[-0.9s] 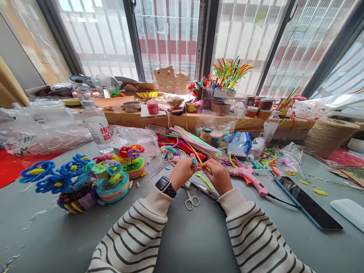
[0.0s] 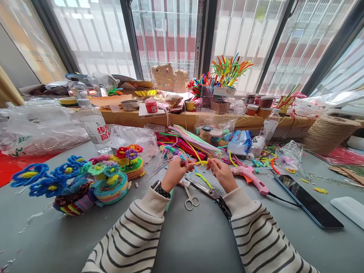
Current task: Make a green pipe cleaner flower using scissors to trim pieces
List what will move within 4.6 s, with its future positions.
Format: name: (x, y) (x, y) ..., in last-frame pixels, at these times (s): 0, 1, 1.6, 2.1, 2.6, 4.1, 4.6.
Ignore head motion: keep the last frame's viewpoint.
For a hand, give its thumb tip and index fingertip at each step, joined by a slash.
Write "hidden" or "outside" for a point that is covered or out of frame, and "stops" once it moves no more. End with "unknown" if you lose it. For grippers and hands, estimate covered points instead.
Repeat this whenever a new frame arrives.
large black-handled scissors: (217, 198) (217, 198) (219, 201) (233, 198) (219, 198) (220, 193) (214, 195)
green multicolored pipe cleaner piece: (189, 162) (185, 162) (179, 166) (175, 156) (176, 155) (189, 166) (190, 166)
left hand: (196, 164)/(195, 167) (191, 164)/(193, 165) (183, 153)/(182, 153) (188, 155)/(186, 151) (191, 158)/(184, 155) (205, 170)/(203, 175) (201, 172)/(199, 180)
right hand: (209, 161)/(206, 166) (219, 174)/(221, 175) (238, 222)/(233, 216) (249, 221)/(236, 223) (253, 234)/(219, 219) (244, 224)/(218, 215) (227, 207)/(220, 222)

